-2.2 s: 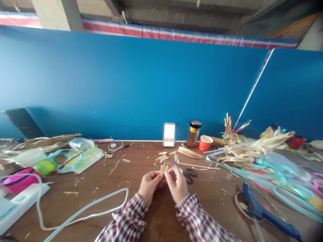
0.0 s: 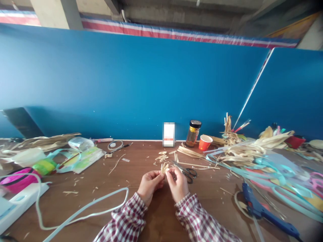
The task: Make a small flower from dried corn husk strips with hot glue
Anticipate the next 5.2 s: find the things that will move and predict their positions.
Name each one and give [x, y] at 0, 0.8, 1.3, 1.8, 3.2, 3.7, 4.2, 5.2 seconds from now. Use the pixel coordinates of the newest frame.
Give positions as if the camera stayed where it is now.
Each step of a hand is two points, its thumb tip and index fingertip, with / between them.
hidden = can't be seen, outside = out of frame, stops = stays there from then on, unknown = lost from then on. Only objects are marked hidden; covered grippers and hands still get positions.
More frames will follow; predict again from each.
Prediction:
right hand: [168, 171]/[168, 173] [168, 171]/[167, 173] [167, 172]/[168, 173] [169, 169]/[169, 171] [166, 169]/[168, 174] [166, 170]/[168, 173] [166, 172]/[168, 172] [169, 171]/[171, 167]

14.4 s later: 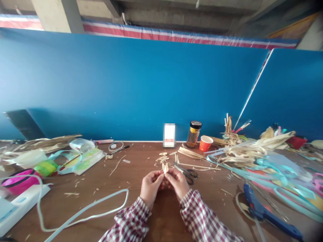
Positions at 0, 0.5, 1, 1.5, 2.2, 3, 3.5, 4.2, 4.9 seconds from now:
corn husk flower: [165, 169] [169, 167] [170, 167] [165, 169] [168, 167] [160, 167] [159, 166] [159, 167] [162, 166]
left hand: [165, 174]/[164, 173] [164, 173]/[162, 174] [161, 180]/[164, 180] [164, 175]/[164, 174] [163, 176]/[165, 175] [163, 172]/[162, 175] [161, 170]/[160, 175] [162, 172]/[162, 178] [163, 173]/[164, 177]
right hand: [165, 173]/[164, 172] [168, 170]/[169, 171] [170, 169]/[172, 170] [166, 173]/[167, 174] [169, 170]/[170, 170] [164, 173]/[165, 175] [165, 175]/[165, 171] [164, 176]/[164, 179] [165, 173]/[165, 175]

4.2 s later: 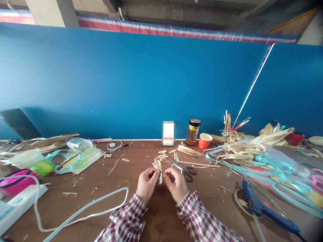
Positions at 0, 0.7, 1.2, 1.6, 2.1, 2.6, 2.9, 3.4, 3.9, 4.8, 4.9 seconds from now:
right hand: [163, 174]/[163, 177] [164, 171]/[164, 173] [163, 172]/[164, 173] [163, 173]/[162, 172] [162, 173]/[165, 171] [162, 174]/[164, 171] [163, 173]/[164, 171] [162, 173]/[164, 171] [163, 173]/[162, 172] [166, 171]/[165, 173] [166, 171]/[165, 173]

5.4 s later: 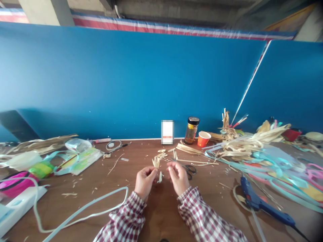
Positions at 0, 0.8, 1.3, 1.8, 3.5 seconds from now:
blue hot glue gun: [257, 203] [257, 203] [257, 203] [257, 203] [272, 188]
right hand: [169, 166]/[167, 165] [198, 213]/[195, 213] [192, 205]/[189, 198] [175, 194]/[175, 188] [278, 201]/[269, 191]

